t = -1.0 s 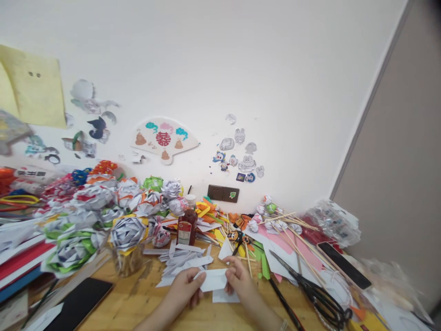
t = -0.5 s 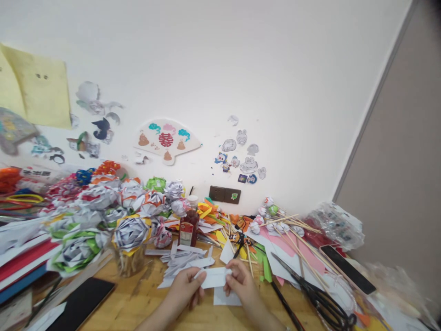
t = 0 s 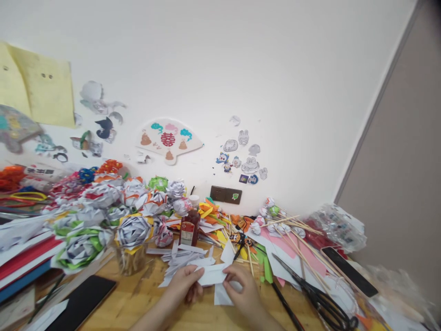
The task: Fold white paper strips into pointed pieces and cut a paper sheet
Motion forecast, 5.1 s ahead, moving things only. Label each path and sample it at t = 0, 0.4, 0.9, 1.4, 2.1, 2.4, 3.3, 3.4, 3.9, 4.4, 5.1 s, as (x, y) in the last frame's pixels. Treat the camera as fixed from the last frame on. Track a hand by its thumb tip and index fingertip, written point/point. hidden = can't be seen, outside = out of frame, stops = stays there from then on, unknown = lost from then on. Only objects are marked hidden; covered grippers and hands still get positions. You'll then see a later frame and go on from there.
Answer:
folded white paper strip: (212, 275) (214, 274) (217, 267) (216, 268) (217, 270) (217, 270) (218, 271) (218, 271) (217, 271) (218, 271) (220, 279)
left hand: (207, 265)/(203, 280) (209, 268)/(204, 283) (215, 279)/(210, 273) (211, 274)/(206, 281) (214, 275)/(211, 279) (213, 277)/(214, 281) (214, 278)/(213, 282) (214, 280)/(213, 283) (213, 276)/(209, 278) (211, 274)/(203, 281) (212, 278)/(203, 284)
right hand: (227, 284)/(222, 275) (224, 278)/(222, 281) (228, 271)/(227, 273) (226, 272)/(226, 277) (225, 275)/(227, 277) (221, 279)/(219, 280) (225, 276)/(228, 269) (226, 274)/(230, 269) (225, 274)/(230, 271) (223, 275)/(230, 270) (220, 289)/(219, 278)

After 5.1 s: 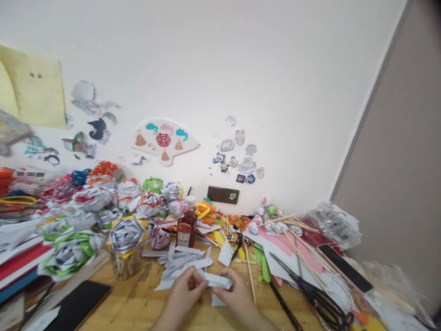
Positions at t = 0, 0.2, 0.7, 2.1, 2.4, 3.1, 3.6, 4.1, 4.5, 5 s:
left hand: (210, 279)/(200, 285) (209, 282)/(201, 287) (213, 286)/(205, 276) (207, 272)/(198, 283) (207, 273)/(199, 282) (210, 274)/(203, 283) (209, 276)/(208, 276) (213, 280)/(211, 275) (215, 285)/(211, 284) (211, 277)/(211, 281)
right hand: (218, 290)/(217, 279) (216, 289)/(215, 285) (215, 289)/(216, 292) (216, 280)/(219, 277) (218, 280)/(219, 277) (218, 281)/(216, 282) (218, 281)/(217, 278) (219, 281)/(218, 282) (218, 282)/(221, 273) (224, 273)/(223, 271)

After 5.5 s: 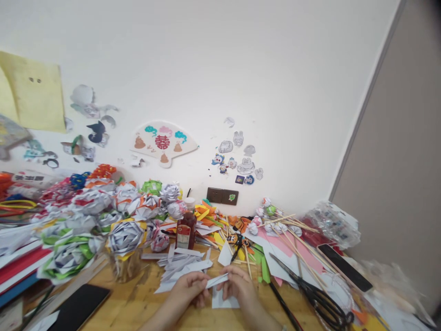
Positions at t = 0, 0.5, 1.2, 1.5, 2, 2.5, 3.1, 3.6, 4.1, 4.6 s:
folded white paper strip: (216, 280) (215, 280) (215, 288) (215, 290) (215, 284) (221, 270) (217, 275) stops
left hand: (211, 279)/(212, 284) (212, 281)/(209, 283) (219, 291)/(211, 304) (220, 296)/(216, 315) (216, 285)/(210, 303) (211, 275)/(206, 291) (211, 276)/(205, 290) (206, 271)/(202, 287) (203, 269)/(199, 285) (206, 270)/(202, 287)
right hand: (228, 274)/(221, 275) (225, 270)/(222, 275) (219, 279)/(220, 288) (213, 290)/(216, 293) (222, 275)/(226, 284) (233, 261)/(234, 271) (227, 268)/(228, 279) (230, 264)/(228, 279) (232, 262)/(231, 273) (231, 262)/(230, 274)

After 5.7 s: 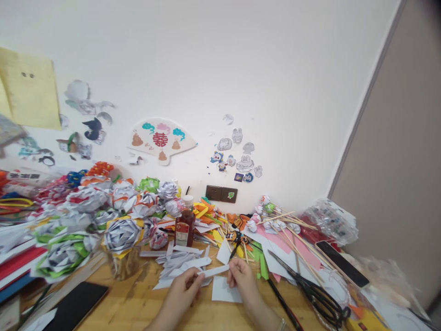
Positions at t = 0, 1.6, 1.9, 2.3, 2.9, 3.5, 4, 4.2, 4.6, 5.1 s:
folded white paper strip: (214, 271) (214, 280) (210, 285) (216, 279) (216, 284) (217, 277) (216, 281) (213, 282) (213, 282) (195, 253)
left hand: (206, 273)/(202, 286) (209, 279)/(204, 296) (211, 285)/(205, 302) (209, 274)/(205, 291) (212, 285)/(204, 308) (211, 278)/(204, 293) (213, 281)/(208, 300) (213, 283)/(209, 300) (211, 278)/(208, 299) (189, 258)/(195, 267)

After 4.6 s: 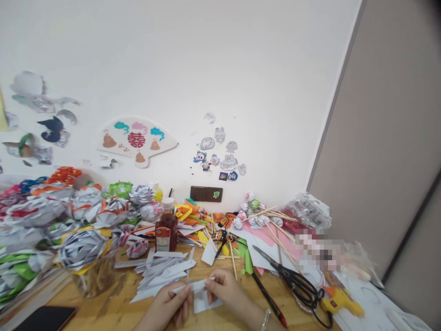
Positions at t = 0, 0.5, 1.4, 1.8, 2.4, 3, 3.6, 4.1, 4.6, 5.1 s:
folded white paper strip: (196, 286) (176, 258) hidden hidden hidden hidden hidden hidden hidden hidden
white rectangular paper sheet: (205, 301) (205, 301) (196, 295) (192, 290) (190, 301) (189, 303) (186, 307) stops
left hand: (192, 283)/(191, 305) (169, 265)/(176, 273) (191, 279)/(189, 295) (198, 297)/(205, 298) (207, 310)/(206, 315) (208, 310)/(206, 316) (205, 309)/(207, 317) (206, 310)/(208, 317) (209, 310)/(208, 318) (209, 307)/(204, 313)
right hand: (207, 280)/(208, 289) (211, 270)/(212, 283) (201, 308)/(196, 289) (208, 272)/(204, 267) (202, 282)/(203, 287) (200, 284)/(204, 287) (200, 283)/(202, 286) (200, 283)/(203, 288) (198, 284)/(206, 289) (196, 290)/(201, 294)

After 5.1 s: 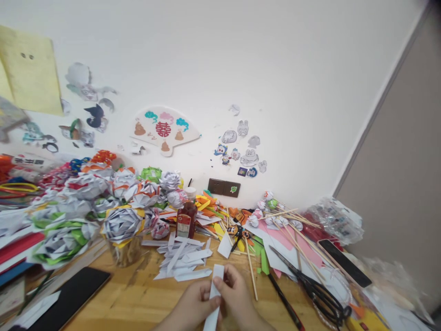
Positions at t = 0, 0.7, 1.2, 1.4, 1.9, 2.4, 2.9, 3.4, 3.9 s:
white rectangular paper sheet: (214, 297) (217, 288) (221, 287) (221, 288) (221, 284) (211, 265) (210, 266) (213, 264) (214, 265)
left hand: (227, 298)/(222, 302) (229, 318)/(225, 302) outside/(233, 300) outside/(229, 304) (218, 280)/(225, 298) (216, 277)/(214, 274) (214, 274)/(212, 280) (215, 277)/(217, 278) (217, 282)/(216, 276)
right hand: (214, 279)/(218, 283) (221, 269)/(220, 269) (231, 261)/(230, 255) (233, 259)/(230, 255) (235, 257)/(232, 252) (221, 275)/(221, 259) (215, 287)/(209, 288) (213, 285)/(213, 284) (214, 279)/(218, 280)

